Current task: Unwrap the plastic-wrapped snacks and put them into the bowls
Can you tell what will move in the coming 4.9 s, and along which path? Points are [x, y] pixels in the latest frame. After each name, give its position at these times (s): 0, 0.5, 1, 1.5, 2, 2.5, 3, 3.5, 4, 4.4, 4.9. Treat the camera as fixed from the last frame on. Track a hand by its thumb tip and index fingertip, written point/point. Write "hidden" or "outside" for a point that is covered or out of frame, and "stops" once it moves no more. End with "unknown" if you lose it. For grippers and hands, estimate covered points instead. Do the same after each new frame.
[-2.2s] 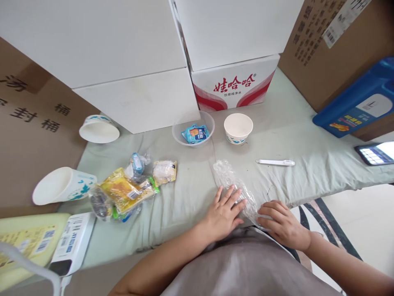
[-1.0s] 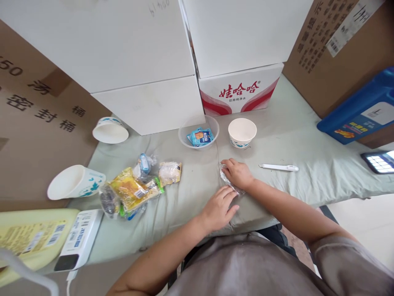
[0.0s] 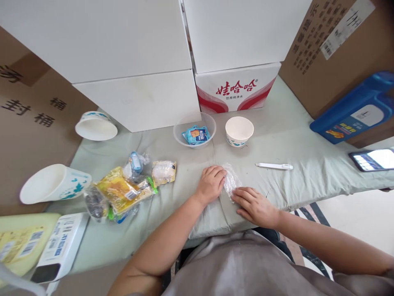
clear plastic wrap sheet: [230, 182] [233, 184] [230, 179] [232, 176] [228, 174] [241, 120] hidden hidden hidden hidden hidden
clear plastic wrap sheet: [163, 171] [163, 171] [163, 171] [163, 171] [163, 171] [163, 171] [163, 171] [166, 169] [211, 168] [212, 169] [205, 169]
small yellow and brown snack packet: [165, 172] [165, 172] [165, 172] [165, 172] [165, 172] [165, 172] [165, 172] [168, 170] [212, 170] stops
white utility knife: [275, 166] [275, 166] [275, 166] [275, 166] [275, 166] [275, 166] [275, 166] [275, 166] [277, 167] [236, 169] [262, 167]
left hand: [225, 179]/[229, 175] [231, 188]/[236, 173] [221, 182]/[228, 164] [226, 181]/[228, 177] [226, 180]/[227, 167] [225, 179]/[227, 172] [224, 179]/[228, 174] [172, 173]/[167, 164] [214, 177]/[214, 169] [216, 178]/[203, 161] [197, 167]/[198, 169]
right hand: [236, 210]/[230, 197] [239, 201]/[235, 201] [228, 170]/[231, 171] [232, 166]/[233, 166] [233, 181]/[226, 177] [249, 124]/[241, 125] [236, 166]/[231, 167] [231, 177]/[225, 178] [253, 171]/[249, 168] [233, 172]/[230, 167] [258, 167]/[256, 166]

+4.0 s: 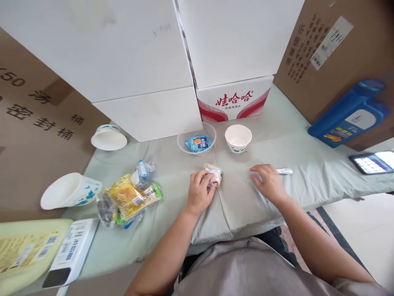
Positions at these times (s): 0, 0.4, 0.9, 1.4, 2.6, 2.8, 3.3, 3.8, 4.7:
clear plastic wrap sheet: [212, 173] [213, 174] [207, 175] [203, 180] [225, 187] [228, 191] [227, 194] [224, 194] [219, 187]
small yellow and brown snack packet: [213, 175] [213, 177] [213, 178] [210, 181] [224, 177] [224, 177] [224, 172] [218, 167] [204, 143]
white utility knife: [276, 171] [235, 174] [261, 172] [274, 172] stops
left hand: [215, 182]/[215, 175] [217, 183]/[205, 167] [199, 173]/[200, 174] [196, 171]/[194, 171] [223, 208]/[229, 205] [217, 196]/[219, 194] [221, 183]/[224, 166] [217, 174]/[215, 162] [201, 140]/[199, 138]
right hand: [253, 176]/[249, 173] [233, 177]/[230, 173] [258, 172]/[256, 171] [216, 180]/[212, 177] [236, 218]/[238, 220] [240, 203]/[241, 204] [237, 175]/[230, 167] stops

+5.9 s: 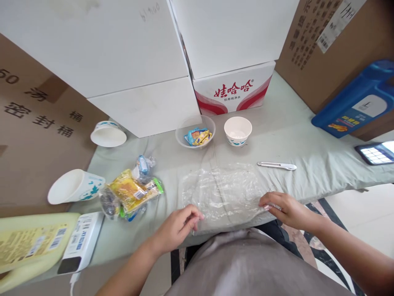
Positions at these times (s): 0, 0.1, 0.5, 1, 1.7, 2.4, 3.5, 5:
clear plastic wrap sheet: [223, 196] [226, 195] [219, 185] [221, 184] [218, 188] [219, 181] [222, 185] [226, 181]
left hand: [197, 216]/[201, 218] [195, 203]/[198, 206] [190, 180]/[190, 178] [205, 182]/[204, 178] [206, 193]/[206, 176] [184, 190]/[187, 189] [205, 196]/[201, 181] [220, 192]/[221, 182]
right hand: [265, 204]/[260, 206] [260, 193]/[256, 196] [247, 171]/[245, 170] [246, 172]/[245, 170] [233, 202]/[229, 179] [254, 178]/[249, 177] [249, 211]/[246, 187] [224, 168]/[217, 161]

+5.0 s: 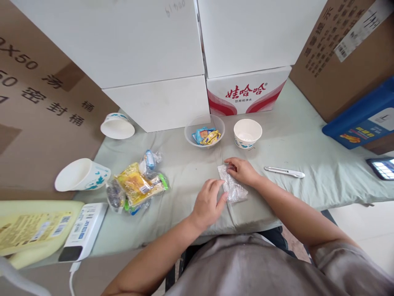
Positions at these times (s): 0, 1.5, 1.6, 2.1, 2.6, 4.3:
clear plastic wrap sheet: [233, 183] [236, 184] [233, 183] [233, 179] [238, 176] hidden
left hand: [226, 193]/[228, 183] [230, 190]/[237, 177] [227, 188]/[235, 172] [227, 185]/[235, 173] [230, 185]/[234, 179] [137, 179]/[131, 162]
right hand: [230, 170]/[224, 162] [241, 194]/[238, 194] [240, 184]/[237, 184] [237, 171]/[237, 171] [244, 166]/[242, 166] unknown

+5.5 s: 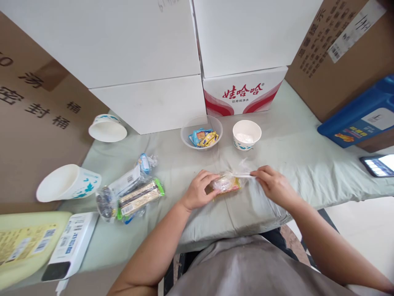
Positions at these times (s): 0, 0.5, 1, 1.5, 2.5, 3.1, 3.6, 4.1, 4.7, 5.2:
clear plastic wrap sheet: [226, 182] [228, 181] [212, 172] [219, 174] [224, 184] [220, 184] [225, 191] [220, 195] [221, 194] [224, 192]
golden yellow snack packet: [226, 185] [225, 185] [220, 182] [223, 182] [200, 129] stops
white utility knife: [252, 176] [279, 173] stops
left hand: [219, 190]/[220, 179] [211, 181]/[209, 170] [183, 172]/[183, 171] [210, 192]/[209, 195] [209, 191]/[208, 173] [203, 182]/[201, 181] [196, 222]/[197, 228] [193, 190]/[192, 190] [190, 188]/[189, 189] [225, 205]/[231, 187]
right hand: [259, 178]/[251, 175] [249, 186]/[244, 180] [236, 168]/[231, 166] [235, 194]/[234, 185] [203, 136]/[200, 131] [248, 210]/[242, 183] [265, 211]/[259, 209] [242, 185]/[244, 170] [250, 178]/[251, 171] [247, 183]/[247, 171]

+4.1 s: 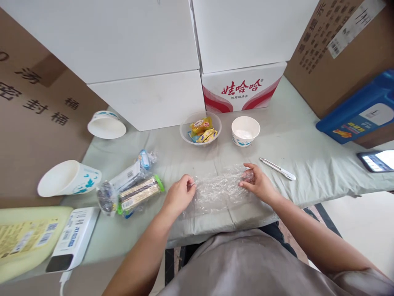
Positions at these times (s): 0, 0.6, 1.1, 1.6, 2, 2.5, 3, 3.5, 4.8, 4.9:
clear plastic wrap sheet: [219, 190] [220, 188] [223, 187] [224, 187] [224, 186] [224, 186] [221, 187] [221, 181] [223, 179] [221, 185]
left hand: [192, 185]/[192, 185] [190, 183]/[189, 185] [224, 200]/[230, 182] unknown
right hand: [241, 180]/[243, 166] [248, 173]/[249, 167] [246, 178]/[245, 167] [266, 175]/[264, 173] [244, 191]/[243, 182] [238, 182]/[233, 174] [246, 204]/[241, 180] [255, 183]/[250, 183] [242, 201]/[239, 172] [247, 214]/[244, 183]

